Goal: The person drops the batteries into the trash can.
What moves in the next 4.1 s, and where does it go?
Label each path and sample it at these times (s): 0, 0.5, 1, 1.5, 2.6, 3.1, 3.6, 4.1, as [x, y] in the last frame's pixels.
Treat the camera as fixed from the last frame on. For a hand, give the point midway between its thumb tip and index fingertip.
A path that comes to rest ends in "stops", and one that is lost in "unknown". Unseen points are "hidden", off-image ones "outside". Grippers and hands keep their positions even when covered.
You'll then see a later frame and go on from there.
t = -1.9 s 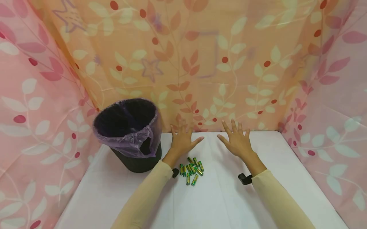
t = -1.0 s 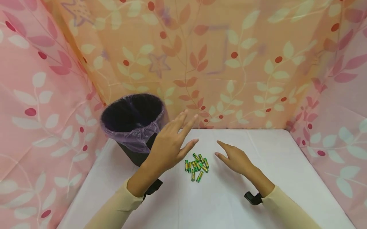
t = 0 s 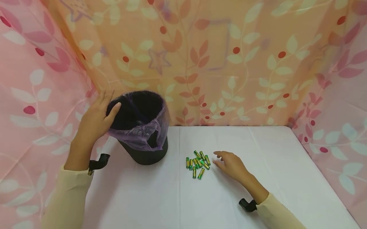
left hand: [114, 97] [119, 101] [123, 103] [121, 102] [119, 104] stops

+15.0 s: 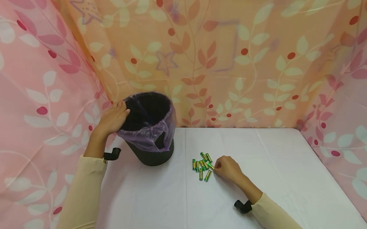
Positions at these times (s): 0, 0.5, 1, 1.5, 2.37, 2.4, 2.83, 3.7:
green and gold battery: [212, 167] [213, 166] [211, 165] [210, 160] [203, 148] [203, 147] [199, 140] [184, 126]
right hand: [214, 171] [216, 169] [215, 165] [211, 160] [206, 147] [205, 146] [201, 139] [187, 124]

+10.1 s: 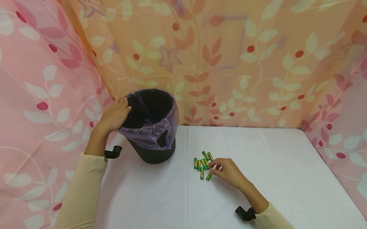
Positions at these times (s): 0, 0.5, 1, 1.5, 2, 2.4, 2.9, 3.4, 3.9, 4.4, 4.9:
green and gold battery: [209, 176] [209, 176] [210, 177] [211, 177] [213, 178] [212, 178] [212, 176] [209, 175] [204, 169] [201, 156] [192, 143]
right hand: [209, 170] [208, 174] [208, 177] [212, 178] [214, 180] [212, 179] [210, 175] [209, 174] [204, 170] [201, 157] [193, 142]

